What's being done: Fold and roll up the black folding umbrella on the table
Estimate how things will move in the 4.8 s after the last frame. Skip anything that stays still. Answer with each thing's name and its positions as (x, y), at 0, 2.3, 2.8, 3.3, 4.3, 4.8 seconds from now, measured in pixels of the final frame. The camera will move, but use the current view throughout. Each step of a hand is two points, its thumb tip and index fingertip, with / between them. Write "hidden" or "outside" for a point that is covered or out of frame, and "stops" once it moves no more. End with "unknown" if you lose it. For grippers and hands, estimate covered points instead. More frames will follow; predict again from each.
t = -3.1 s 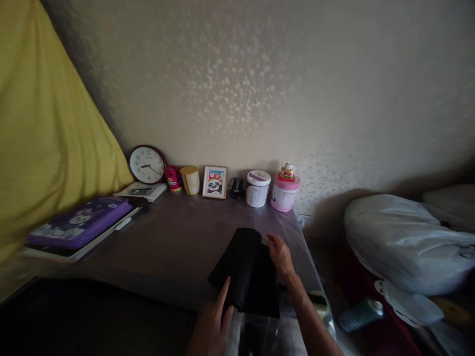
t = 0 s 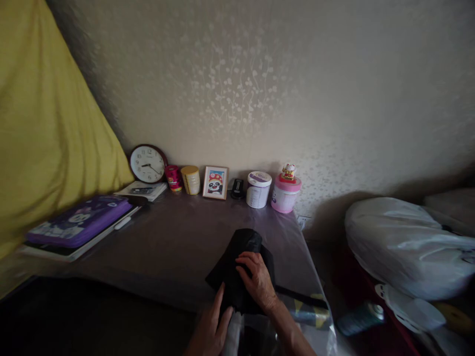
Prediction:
black folding umbrella: (240, 270) (250, 278) (242, 277) stops
right hand: (240, 267)/(235, 262) (282, 250)/(272, 246) (280, 252)/(276, 259) (265, 266)/(257, 265) (259, 298)/(252, 296) (278, 269)/(276, 270)

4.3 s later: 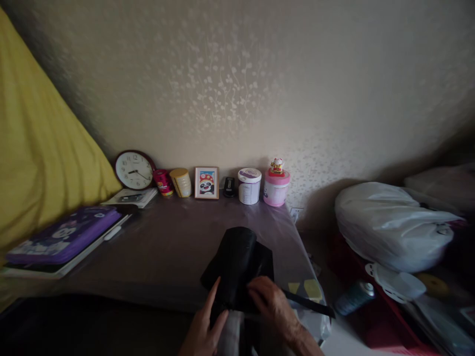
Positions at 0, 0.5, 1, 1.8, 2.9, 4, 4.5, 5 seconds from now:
right hand: (254, 290)/(248, 289) (272, 260)/(270, 261) (263, 260)/(263, 259) (247, 248)/(245, 242) (239, 267)/(231, 261) (255, 250)/(244, 241) (274, 250)/(268, 247) (265, 245)/(262, 251)

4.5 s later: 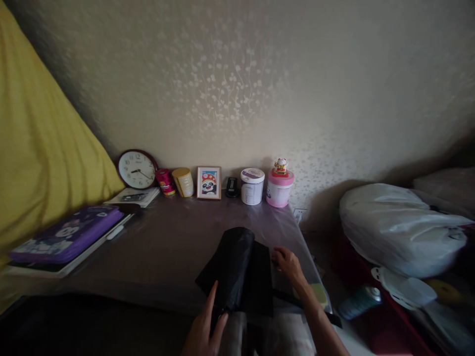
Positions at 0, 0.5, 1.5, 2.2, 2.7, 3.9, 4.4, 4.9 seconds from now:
right hand: (277, 253)/(271, 249) (269, 247)/(265, 253) (255, 266)/(249, 265) (273, 260)/(272, 255) (267, 254)/(266, 254) (244, 242)/(248, 237) (237, 265)/(232, 257) (227, 286)/(220, 280)

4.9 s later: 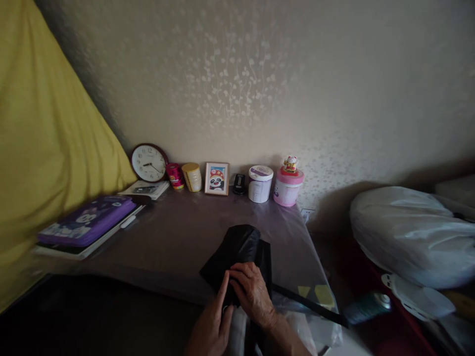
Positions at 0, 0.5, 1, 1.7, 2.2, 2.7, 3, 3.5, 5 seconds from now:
right hand: (234, 280)/(227, 274) (255, 238)/(247, 233) (278, 249)/(272, 246) (275, 250)/(270, 248) (271, 247)/(267, 248) (267, 247)/(263, 245) (266, 247)/(263, 249) (266, 244)/(264, 244) (238, 278)/(229, 273)

